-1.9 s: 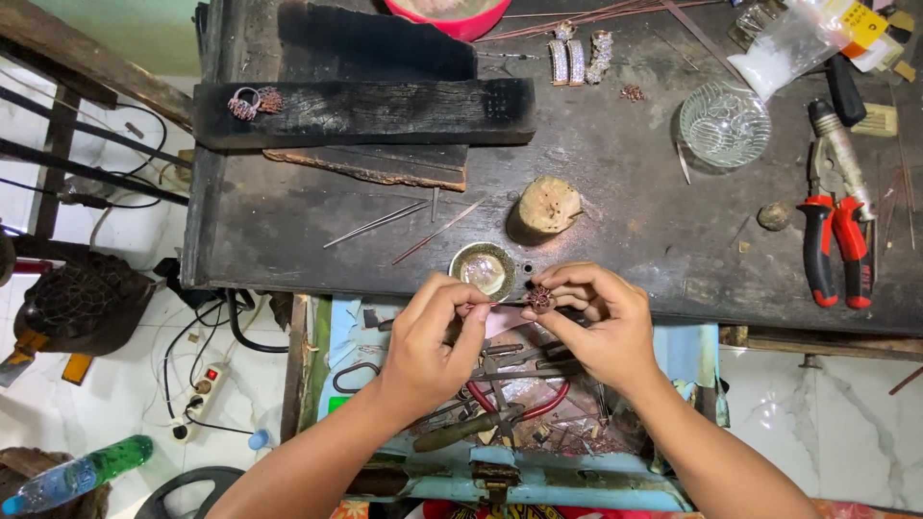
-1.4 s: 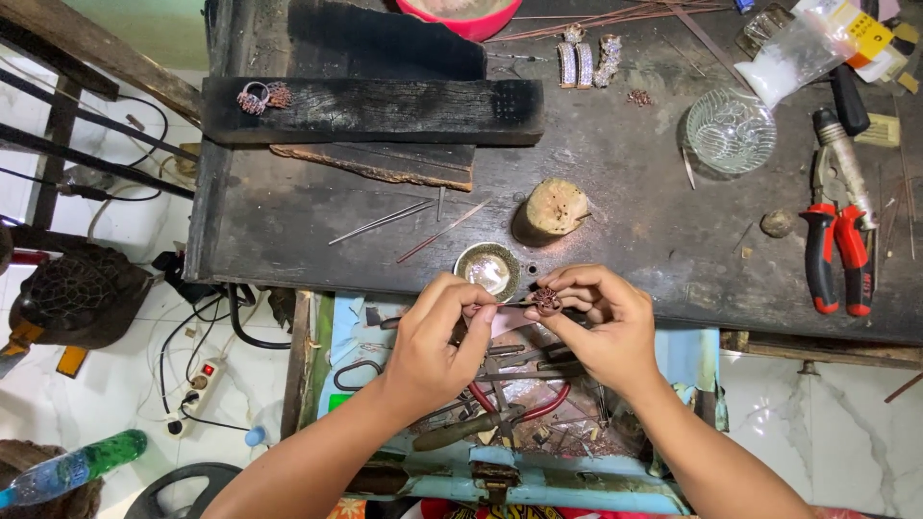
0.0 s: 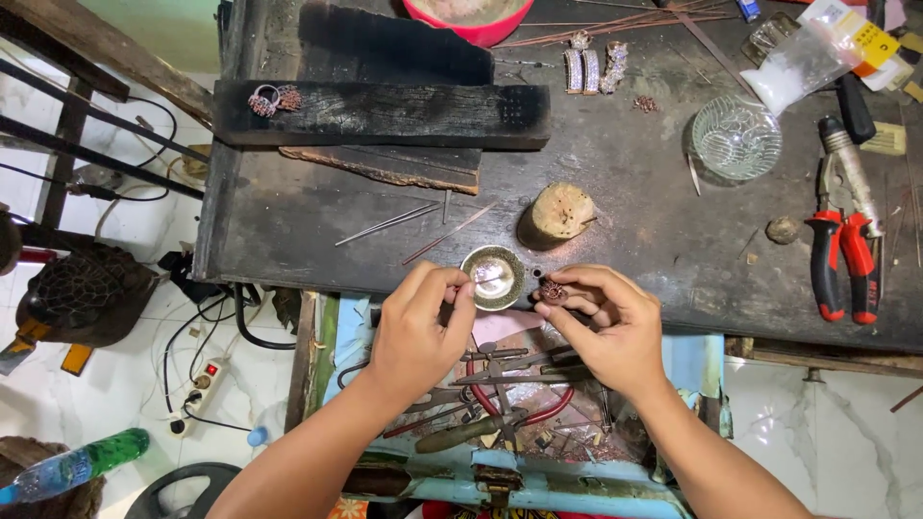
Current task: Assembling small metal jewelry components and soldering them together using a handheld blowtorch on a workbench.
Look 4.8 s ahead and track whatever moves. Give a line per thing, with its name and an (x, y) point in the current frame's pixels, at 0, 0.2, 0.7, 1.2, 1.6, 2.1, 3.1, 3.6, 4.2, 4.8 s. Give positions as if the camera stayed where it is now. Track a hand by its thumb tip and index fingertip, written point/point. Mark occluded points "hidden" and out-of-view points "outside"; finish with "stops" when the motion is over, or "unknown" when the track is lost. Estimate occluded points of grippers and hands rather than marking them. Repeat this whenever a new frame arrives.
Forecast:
thin reddish applicator stick: (483, 281) (484, 282) (510, 300) (510, 300) (510, 301) (508, 300) (481, 273) (491, 280) (508, 296) (509, 296)
left hand: (469, 287)/(469, 289) (468, 288)/(468, 290) (485, 304)/(490, 303) (487, 306)/(492, 303) (490, 307)/(494, 302) (487, 305)/(493, 302) (461, 281)/(463, 283) (471, 286)/(473, 288) (486, 299)/(489, 303) (490, 297)/(492, 302)

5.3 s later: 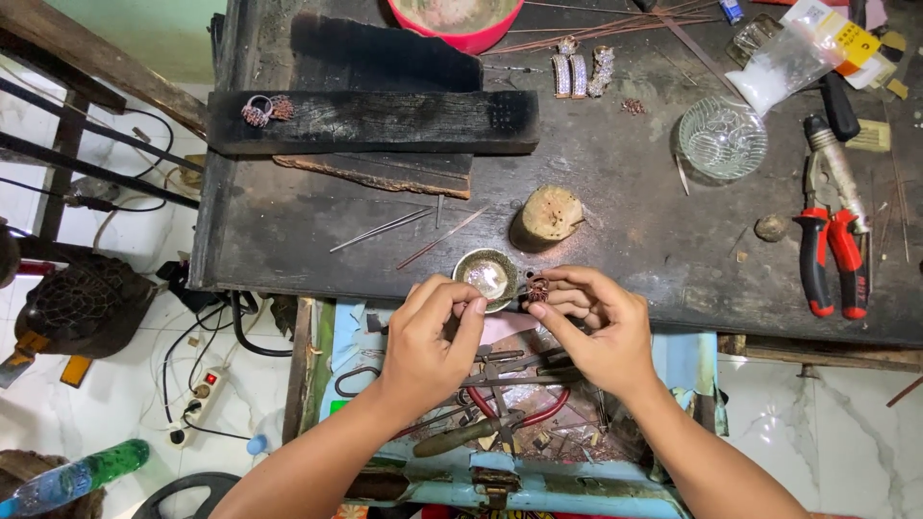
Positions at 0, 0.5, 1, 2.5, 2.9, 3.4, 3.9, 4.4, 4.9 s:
ornate copper ring: (537, 291) (537, 291) (535, 292) (581, 288) (609, 284) (625, 291) (634, 272) (598, 259) (595, 243)
small metal bowl: (485, 280) (485, 280) (485, 280) (462, 245) (609, 115) (614, 148) stops
thin reddish applicator stick: (500, 298) (501, 300) (499, 301) hidden (584, 108) (602, 139) stops
left hand: (479, 301)/(484, 305) (478, 301)/(483, 307) (478, 301)/(483, 307) (478, 280)/(455, 215) (597, 156)/(633, 60) (588, 182)/(631, 114) (494, 297)/(499, 297) (515, 311)/(519, 308) (513, 310)/(520, 307)
right hand: (542, 308)/(550, 274) (540, 308)/(549, 274) (540, 308)/(548, 274) (577, 304)/(591, 276) (603, 302)/(619, 274) (615, 308)/(639, 283) (625, 295)/(655, 269) (577, 283)/(625, 259) (577, 270)/(621, 247)

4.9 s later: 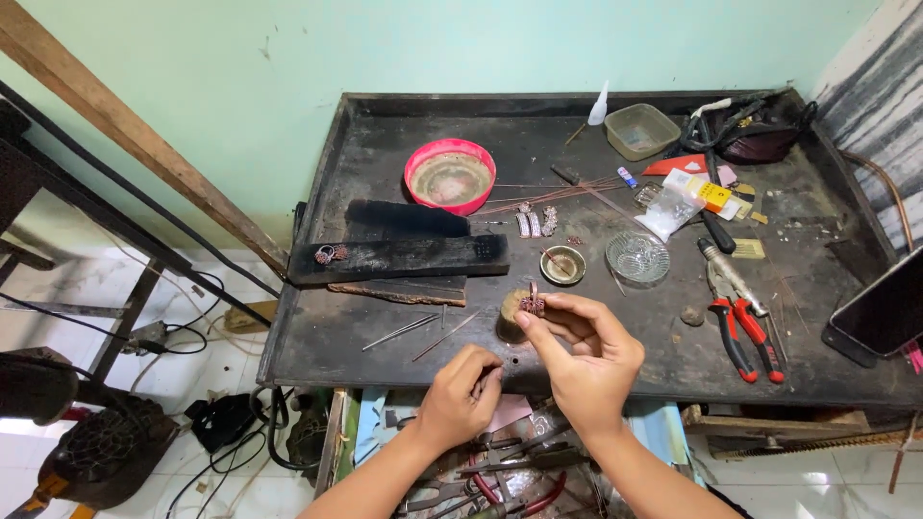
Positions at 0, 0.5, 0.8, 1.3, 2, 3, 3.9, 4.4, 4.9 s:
ornate copper ring: (532, 304) (518, 323) (530, 333) (537, 371) (529, 367) (526, 357) stops
left hand: (496, 370)/(500, 368) (487, 342)/(489, 325) (509, 344)/(508, 323) (527, 375)/(527, 350) (527, 378)/(513, 368) (531, 369)/(508, 362) (528, 366)/(507, 361) (528, 365)/(509, 358) (518, 362)/(533, 355)
right hand: (525, 322)/(548, 305) (509, 340)/(531, 321) (527, 350)/(546, 334) (547, 382)/(547, 365) (552, 389)/(558, 366) (539, 375)/(541, 345) (538, 372)/(538, 345) (539, 371)/(538, 345) (541, 380)/(562, 340)

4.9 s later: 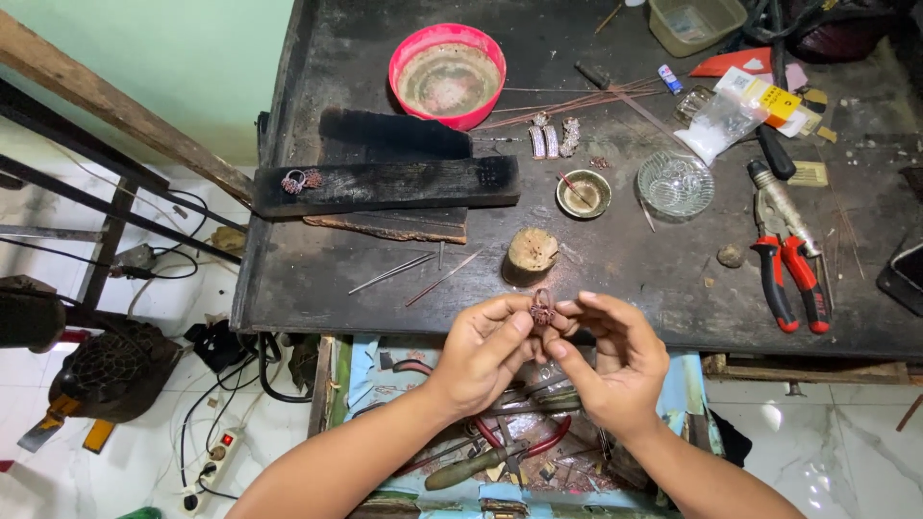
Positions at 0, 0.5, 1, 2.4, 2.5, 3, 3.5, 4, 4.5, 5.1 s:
ornate copper ring: (541, 311) (540, 314) (542, 330) (549, 337) stops
left hand: (530, 323)/(548, 312) (526, 318)/(554, 312) (531, 334)/(550, 328) (538, 346)/(555, 316) (540, 345)/(551, 310) (537, 343)/(529, 327) (539, 343)/(531, 327) (539, 342)/(534, 327) (540, 342)/(538, 322) (540, 330)/(540, 320)
right hand: (556, 343)/(585, 298) (551, 345)/(576, 307) (550, 354)/(568, 328) stops

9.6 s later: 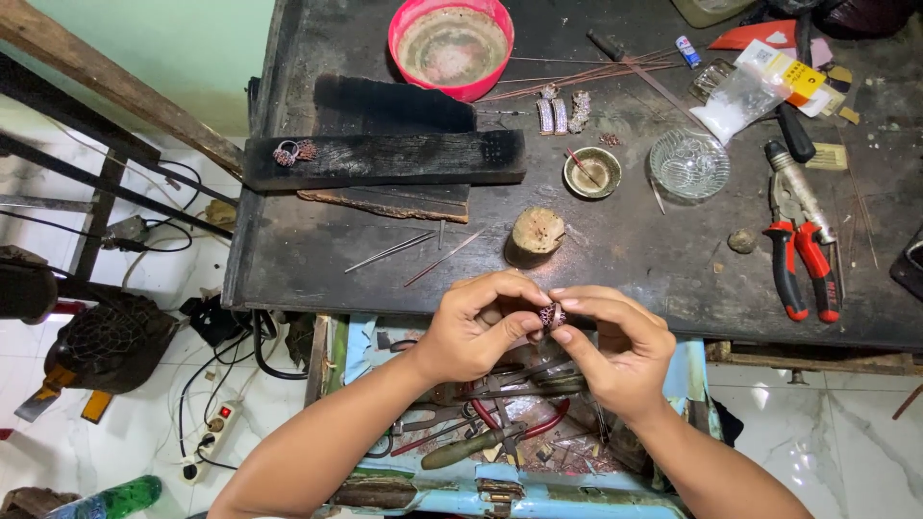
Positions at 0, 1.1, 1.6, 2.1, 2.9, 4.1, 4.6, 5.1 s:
ornate copper ring: (551, 314) (552, 312) (552, 312) (551, 311) (544, 293) (478, 295) (454, 254) (406, 176)
left hand: (539, 311)/(542, 299) (536, 311)/(536, 299) (538, 311)/(536, 302) (539, 312)/(539, 294) (525, 296)/(530, 274) (408, 206)/(423, 204) (536, 385)/(529, 373) (535, 387)/(537, 367)
right hand: (553, 326)/(564, 308) (555, 324)/(563, 307) (555, 323)/(563, 306) (558, 320)/(563, 304) (540, 306)/(555, 282) (476, 300)/(482, 281) (456, 266)/(458, 238) (406, 198)/(410, 168)

